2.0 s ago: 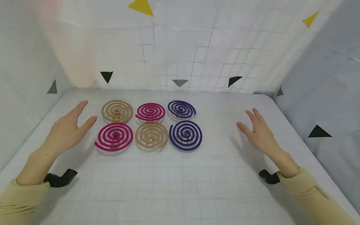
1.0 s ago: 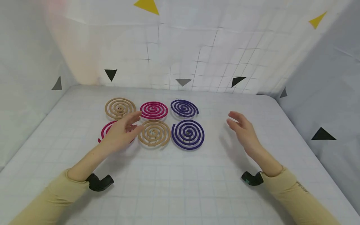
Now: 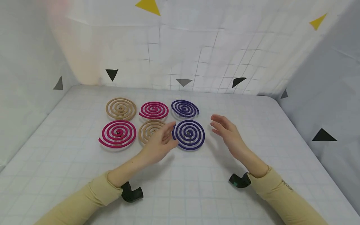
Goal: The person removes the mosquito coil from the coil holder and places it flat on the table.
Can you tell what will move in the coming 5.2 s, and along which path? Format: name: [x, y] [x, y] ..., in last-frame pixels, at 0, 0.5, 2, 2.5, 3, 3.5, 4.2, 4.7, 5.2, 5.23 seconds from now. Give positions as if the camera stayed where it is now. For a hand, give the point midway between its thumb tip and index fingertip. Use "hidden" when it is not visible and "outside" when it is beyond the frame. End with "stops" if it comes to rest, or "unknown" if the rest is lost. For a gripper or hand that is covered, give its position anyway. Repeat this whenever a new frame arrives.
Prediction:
purple mosquito coil: [188, 134] [188, 134] [188, 134] [188, 135] [190, 134] [191, 133] [194, 130] [199, 126] [203, 123] [203, 123]
left hand: [180, 132] [185, 138] [187, 144] [186, 143] [187, 144] [187, 143] [186, 136] [189, 132] [192, 127] [192, 127]
right hand: [217, 119] [212, 123] [207, 131] [207, 132] [207, 131] [209, 129] [213, 126] [217, 124] [222, 122] [222, 122]

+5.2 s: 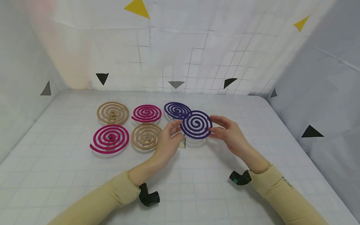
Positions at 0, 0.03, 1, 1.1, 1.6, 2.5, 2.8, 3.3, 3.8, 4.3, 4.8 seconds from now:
purple mosquito coil: [196, 124] [196, 124] [202, 115] [203, 114] [207, 107] [213, 96] [215, 97] [217, 100] [217, 102] stops
left hand: [186, 129] [186, 129] [193, 117] [194, 116] [198, 108] [204, 94] [206, 95] [209, 100] [209, 102] [209, 103] [209, 107]
right hand: [215, 123] [215, 123] [220, 113] [221, 112] [223, 106] [229, 95] [230, 96] [232, 99] [233, 101] [233, 103] [233, 105]

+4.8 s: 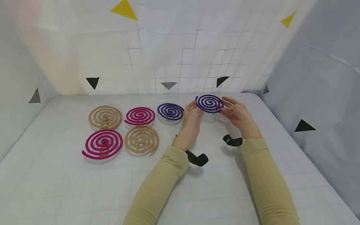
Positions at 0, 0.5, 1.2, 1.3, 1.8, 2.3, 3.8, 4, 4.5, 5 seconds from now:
left hand: [202, 106] [203, 110] [205, 112] [205, 113] [205, 113] stops

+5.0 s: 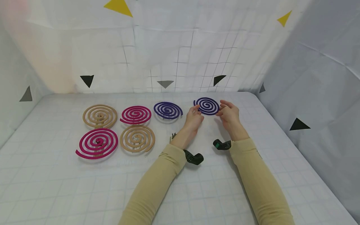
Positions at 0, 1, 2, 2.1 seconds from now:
left hand: [205, 112] [204, 111] [184, 105] [178, 104]
right hand: [224, 107] [225, 105] [217, 92] [214, 90]

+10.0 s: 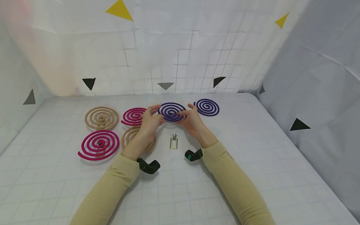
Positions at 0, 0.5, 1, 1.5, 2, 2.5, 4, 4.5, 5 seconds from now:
purple mosquito coil: [172, 112] [172, 112] [171, 111] [173, 111] [178, 109] [189, 109] [214, 122] [216, 125] [218, 126]
left hand: [165, 112] [165, 112] [164, 111] [165, 110] [169, 110] [181, 108] [205, 121] [207, 123] [209, 124]
right hand: [188, 108] [188, 108] [186, 108] [189, 107] [196, 106] [208, 107] [232, 117] [234, 119] [236, 119]

